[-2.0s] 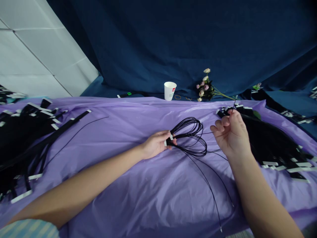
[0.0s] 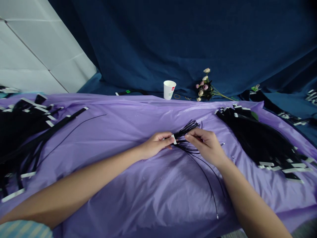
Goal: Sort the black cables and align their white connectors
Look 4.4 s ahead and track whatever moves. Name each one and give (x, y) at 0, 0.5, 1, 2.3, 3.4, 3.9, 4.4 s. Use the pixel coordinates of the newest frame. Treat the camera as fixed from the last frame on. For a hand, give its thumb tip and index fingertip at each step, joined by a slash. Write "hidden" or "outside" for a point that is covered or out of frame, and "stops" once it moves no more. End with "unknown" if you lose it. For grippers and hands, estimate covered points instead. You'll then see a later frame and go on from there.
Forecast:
looped black cable bundle with white connectors: (185, 138) (184, 137) (184, 137) (183, 132) (184, 135) (183, 132) (179, 131)
left hand: (177, 139)/(176, 144) (176, 139)/(175, 144) (176, 138)/(175, 143) (168, 129)/(169, 132) (168, 132)/(171, 135) (166, 130)/(169, 133) (164, 127)/(164, 132)
right hand: (185, 136)/(188, 143) (184, 136)/(182, 139) (182, 136)/(180, 139) (187, 133)/(191, 132) (172, 140)/(171, 141) (174, 142)/(172, 142) (188, 140)/(186, 137)

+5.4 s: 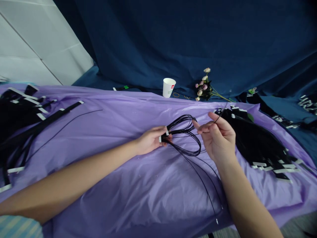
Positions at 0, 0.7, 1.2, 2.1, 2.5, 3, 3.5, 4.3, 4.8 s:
looped black cable bundle with white connectors: (181, 135) (184, 140) (184, 140) (180, 141) (179, 141) (179, 141) (179, 141) (180, 132) (180, 133)
left hand: (169, 129)/(169, 133) (172, 134)/(169, 139) (171, 134)/(169, 139) (171, 133)/(169, 137) (171, 132)/(168, 137) (172, 134)/(171, 139) (172, 133)/(171, 139) (165, 126)/(166, 131) (167, 128)/(168, 132)
right hand: (210, 124)/(209, 116) (194, 132)/(193, 137) (192, 133)/(191, 136) (181, 136)/(179, 138) (180, 137)/(177, 140) (177, 138)/(175, 140) (176, 138)/(175, 140) (189, 130)/(189, 128) (187, 134)/(192, 125)

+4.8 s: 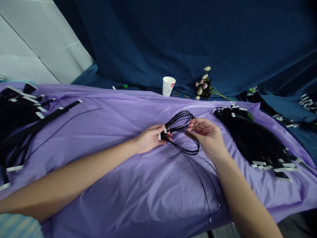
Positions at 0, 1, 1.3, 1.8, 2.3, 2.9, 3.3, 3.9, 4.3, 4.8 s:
right hand: (186, 133)/(191, 124) (172, 138)/(169, 137) (171, 138)/(169, 138) (170, 136)/(168, 138) (171, 138)/(171, 138) (176, 137)/(175, 138) (176, 140)/(174, 141) (174, 138)/(176, 139) (179, 136)/(183, 136) (216, 119)/(211, 118)

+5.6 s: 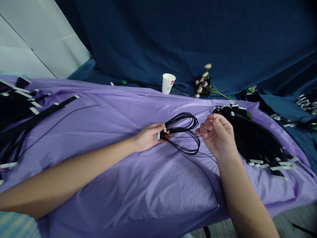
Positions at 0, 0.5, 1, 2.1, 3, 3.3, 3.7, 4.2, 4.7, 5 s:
left hand: (166, 125)/(167, 130) (168, 127)/(168, 132) (168, 126)/(167, 132) (168, 125)/(167, 130) (170, 128)/(171, 132) (171, 128)/(171, 134) (171, 128)/(171, 133) (172, 130)/(169, 136) stops
right hand: (212, 119)/(209, 119) (190, 127)/(193, 131) (191, 127)/(192, 132) (189, 130)/(192, 137) (185, 131)/(185, 133) (185, 132)/(184, 135) (185, 132)/(185, 136) (184, 131)/(184, 134) (181, 132)/(180, 135) (180, 133)/(179, 137)

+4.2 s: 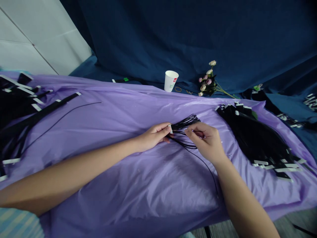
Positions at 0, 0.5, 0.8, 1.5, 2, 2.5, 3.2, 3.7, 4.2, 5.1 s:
left hand: (174, 128)/(172, 134) (174, 129)/(170, 136) (173, 129)/(170, 135) (174, 129)/(177, 135) (171, 123)/(171, 128) (170, 122)/(171, 127) (169, 123)/(170, 126) (168, 122)/(169, 126) (167, 122)/(169, 125) (166, 124)/(170, 127)
right hand: (187, 130)/(186, 134) (184, 131)/(183, 134) (182, 132)/(181, 136) (178, 133)/(177, 138) (191, 125)/(189, 123) (189, 122)/(190, 124) (177, 134)/(179, 137) (173, 135)/(171, 136) (173, 137)/(169, 138) (170, 140)/(165, 136)

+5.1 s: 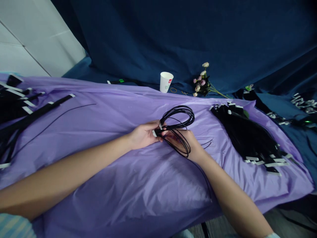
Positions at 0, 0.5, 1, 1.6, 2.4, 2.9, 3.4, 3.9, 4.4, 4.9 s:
looped black cable bundle with white connectors: (175, 129) (175, 129) (175, 129) (174, 126) (175, 130) (174, 128) (174, 126) (176, 130) (177, 134) (177, 136)
right hand: (166, 140)/(161, 136) (166, 136)/(162, 137) (167, 135)/(164, 136) (169, 133)/(167, 136) (173, 136)/(171, 137) (177, 135)/(183, 132) (207, 125)/(209, 122) (215, 115)/(210, 114) (208, 117)/(205, 115) (186, 128)/(184, 129)

